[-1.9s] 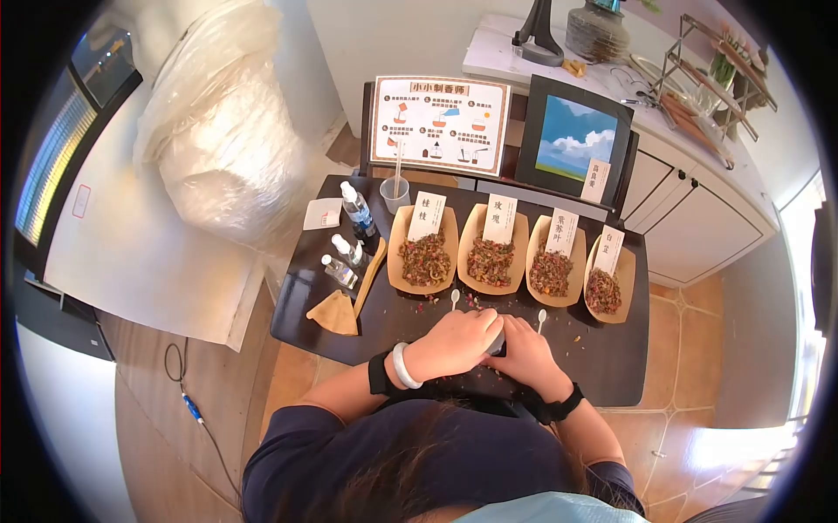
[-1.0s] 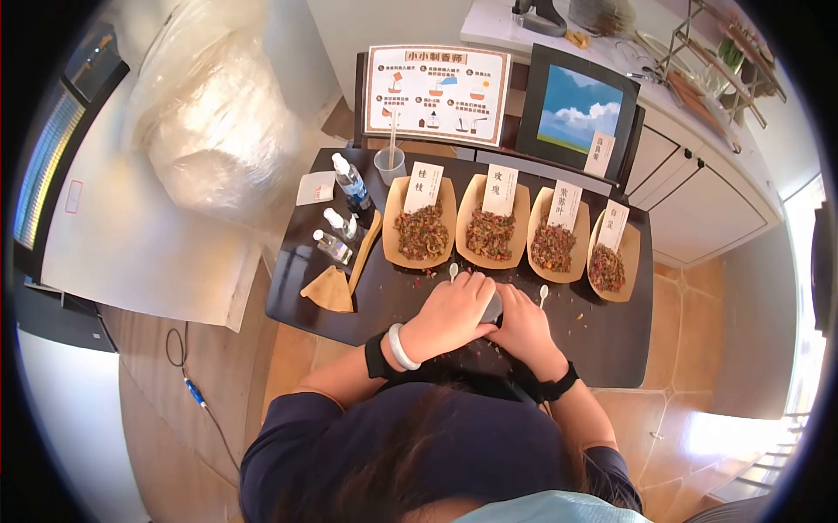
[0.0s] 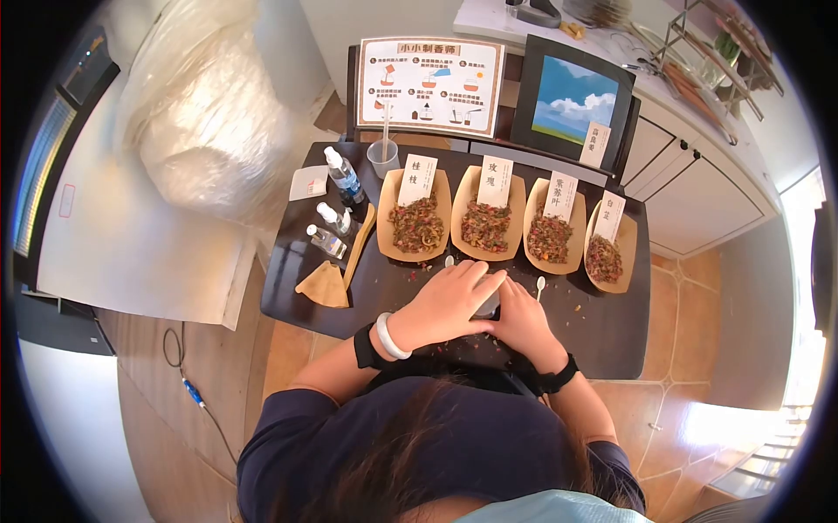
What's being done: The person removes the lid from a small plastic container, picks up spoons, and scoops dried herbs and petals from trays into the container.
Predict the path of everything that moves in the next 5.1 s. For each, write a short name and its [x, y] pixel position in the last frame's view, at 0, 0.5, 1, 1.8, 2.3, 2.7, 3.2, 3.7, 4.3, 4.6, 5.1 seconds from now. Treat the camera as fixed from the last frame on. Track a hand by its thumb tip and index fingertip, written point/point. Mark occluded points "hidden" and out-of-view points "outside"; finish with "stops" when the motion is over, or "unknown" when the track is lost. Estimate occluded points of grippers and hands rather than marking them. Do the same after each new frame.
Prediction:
small round translucent lid: [486, 301] [488, 303] [482, 297] [479, 299] [536, 292] [564, 313] stops
long white plastic spoon: [449, 263] [449, 263] [449, 263] [449, 263] [449, 263] [449, 263] [449, 263] [444, 273] [438, 281] [437, 280] [443, 269]
long white plastic spoon: [540, 292] [540, 292] [540, 292] [540, 292] [540, 292] [540, 292] [540, 292] [538, 294] [530, 302] [524, 307] [545, 295]
left hand: [481, 318]/[503, 277] [476, 319]/[504, 278] [471, 316]/[491, 256] [470, 314]/[494, 248] [469, 318]/[491, 251] [469, 316]/[490, 259] [464, 307]/[463, 272] [435, 305]/[431, 298] [412, 296]/[412, 292] [410, 296]/[412, 292] [416, 293]/[415, 286]
right hand: [479, 320]/[494, 280] [481, 322]/[491, 279] [484, 318]/[491, 276] [484, 313]/[487, 276] [535, 310]/[539, 269] [562, 328]/[580, 311] [548, 329]/[555, 315] [533, 330]/[532, 314] [550, 326]/[541, 316] [546, 325]/[539, 314] [550, 313]/[549, 307]

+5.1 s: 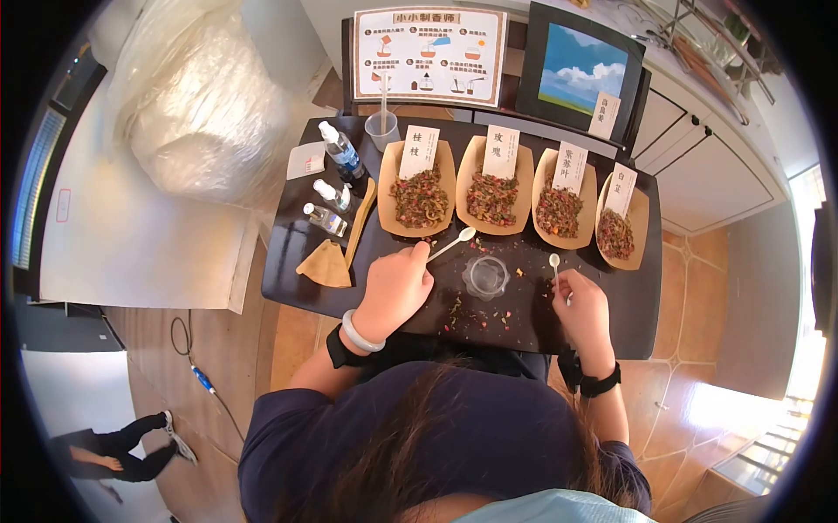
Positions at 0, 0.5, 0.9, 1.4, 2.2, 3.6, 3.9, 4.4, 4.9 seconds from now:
long white plastic spoon: [448, 246] [430, 210] [410, 210] [414, 217] [426, 217] [410, 215] [414, 213] [421, 208] [413, 208]
long white plastic spoon: [557, 273] [575, 234] [580, 230] [563, 234] [561, 226] [576, 229] [578, 223] [528, 207] [512, 207]
left hand: [420, 270]/[419, 263] [407, 231]/[409, 225] [391, 230]/[394, 217] [397, 236]/[400, 227] [408, 240]/[411, 229] [394, 241]/[397, 227] [396, 239]/[397, 230] [402, 234]/[410, 218] [396, 235]/[402, 219]
right hand: [560, 291]/[560, 284] [590, 257]/[587, 249] [595, 251]/[594, 244] [582, 251]/[582, 243] [582, 247]/[579, 237] [595, 252]/[591, 240] [605, 243]/[602, 233] [559, 233]/[551, 223] [541, 226]/[530, 212]

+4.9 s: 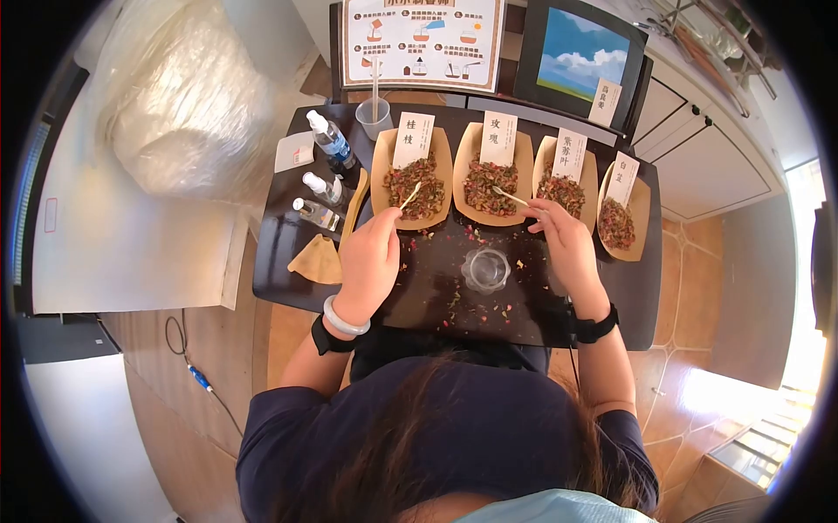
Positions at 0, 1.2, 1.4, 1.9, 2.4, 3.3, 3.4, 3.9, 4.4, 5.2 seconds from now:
long white plastic spoon: [409, 200] [400, 210] [406, 209] [405, 208] [405, 208] [408, 208] [409, 207] [405, 205] [408, 206] [459, 260]
long white plastic spoon: [516, 200] [584, 231] [572, 227] [569, 227] [563, 234] [503, 261] [499, 261] [504, 261] [518, 259] [554, 230]
left hand: [392, 230]/[397, 213] [377, 234]/[383, 224] [386, 231]/[392, 223] [384, 230]/[393, 222] [384, 227]/[394, 222] [388, 230]/[396, 224] [389, 228]/[397, 224] [380, 218]/[390, 213] [374, 221]/[383, 216] [421, 262]/[432, 261]
right hand: [543, 218]/[532, 203] [609, 243]/[606, 236] [594, 241]/[589, 235] [593, 242]/[587, 234] [593, 248]/[585, 240] [534, 279]/[528, 270] [533, 278]/[528, 270] [540, 275]/[537, 267] [551, 270]/[548, 262] [587, 253]/[578, 242]

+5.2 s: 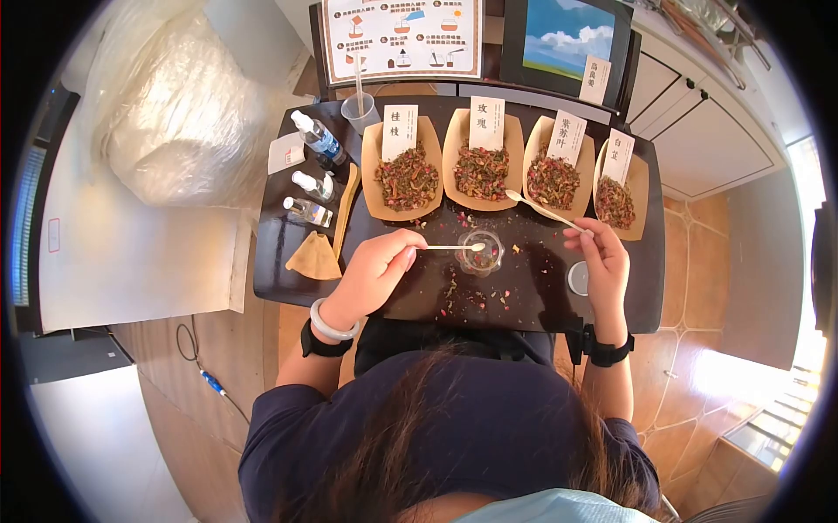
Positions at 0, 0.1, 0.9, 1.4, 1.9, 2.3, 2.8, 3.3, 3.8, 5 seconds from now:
long white plastic spoon: [449, 247] [449, 244] [397, 198] [401, 201] [396, 199] [360, 198] [382, 201] [393, 203] [442, 239] [444, 235]
long white plastic spoon: [547, 212] [555, 208] [574, 207] [573, 200] [527, 241] [516, 246] [515, 247] [523, 243] [559, 207] [572, 206]
left hand: [411, 252]/[421, 250] [411, 252]/[421, 247] [361, 212]/[372, 207] [363, 214]/[373, 208] [361, 211]/[371, 206] [342, 207]/[350, 203] [353, 207]/[363, 205] [354, 212]/[364, 207] [395, 233]/[408, 233] [399, 242]/[412, 240]
right hand: [583, 233]/[573, 222] [589, 231]/[580, 219] [600, 223]/[591, 214] [606, 223]/[596, 211] [574, 243]/[560, 237] [556, 257]/[546, 248] [555, 255]/[545, 247] [567, 251]/[554, 244] [599, 229]/[588, 219] [599, 224]/[589, 213]

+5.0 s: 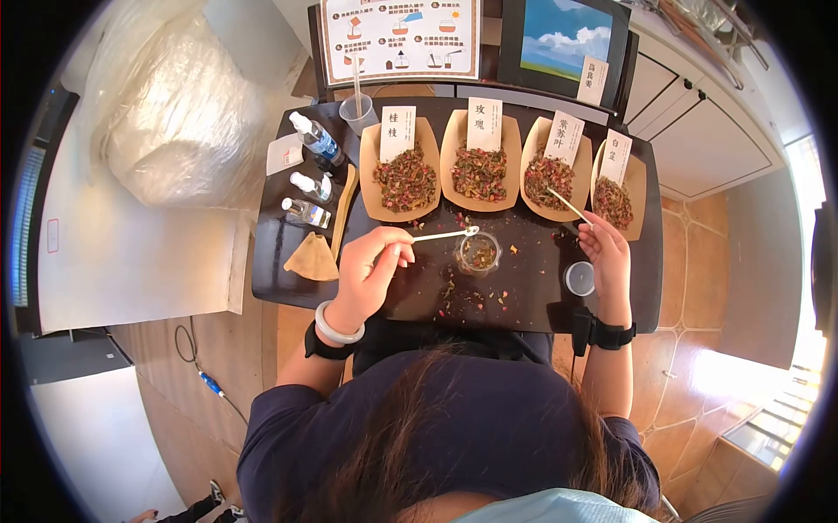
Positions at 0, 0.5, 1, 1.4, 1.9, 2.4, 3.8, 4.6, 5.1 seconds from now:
long white plastic spoon: [441, 235] [416, 216] [377, 197] [364, 206] [378, 207] [381, 204] [455, 251] [446, 238] [407, 208]
long white plastic spoon: [570, 207] [564, 208] [508, 257] [510, 253] [511, 251] [515, 246] [589, 203] [572, 206] [557, 210]
left hand: [397, 243]/[409, 240] [366, 223]/[380, 219] [338, 211]/[348, 205] [339, 212]/[345, 209] [354, 211]/[363, 208] [352, 212]/[360, 208] [412, 273]/[431, 264] [394, 250]/[414, 249] [365, 220]/[382, 214]
right hand: [596, 225]/[586, 213] [596, 229]/[584, 216] [552, 264]/[539, 258] [553, 261]/[540, 253] [553, 260]/[539, 252] [558, 256]/[546, 248] [617, 225]/[608, 213] [601, 227]/[590, 214] [598, 231]/[584, 218]

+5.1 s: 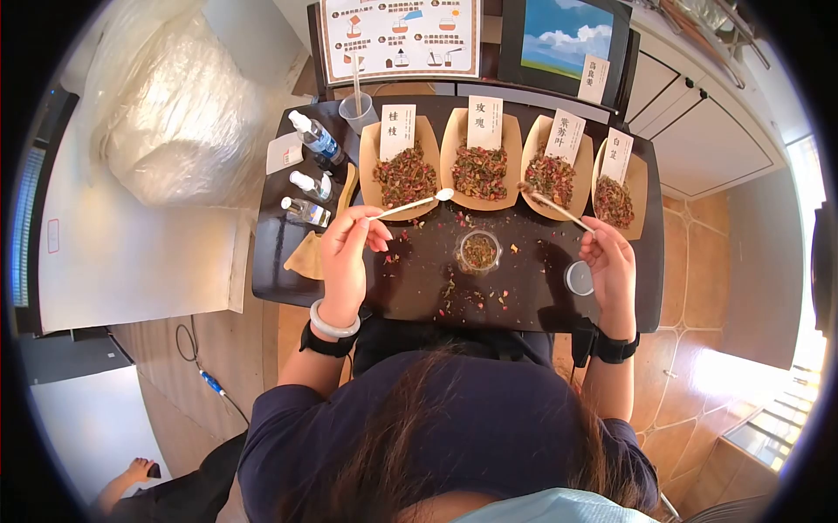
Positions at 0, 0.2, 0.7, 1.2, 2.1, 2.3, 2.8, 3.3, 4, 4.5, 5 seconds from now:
long white plastic spoon: [407, 207] [396, 199] [359, 200] [382, 206] [411, 213] [436, 238] [453, 246] [447, 234] [409, 201] [362, 190] [385, 201]
long white plastic spoon: [558, 209] [530, 237] [514, 250] [516, 246] [537, 229] [544, 222] [592, 202] [570, 208] [536, 233] [512, 252] hidden
left hand: [364, 219]/[382, 213] [355, 215]/[369, 208] [335, 211]/[344, 207] [356, 210]/[369, 207] [360, 220]/[376, 215] [387, 236]/[403, 238] [409, 267]/[426, 259] [399, 252]/[415, 247] [358, 222]/[374, 214] [342, 210]/[352, 202] [356, 211]/[369, 206]
right hand: [600, 230]/[586, 217] [578, 243]/[562, 234] [558, 260]/[544, 252] [559, 257]/[547, 250] [582, 243]/[569, 234] [589, 237]/[576, 229] [618, 223]/[611, 212] [595, 223]/[585, 212] [582, 242]/[567, 234] [559, 261]/[545, 254] unknown

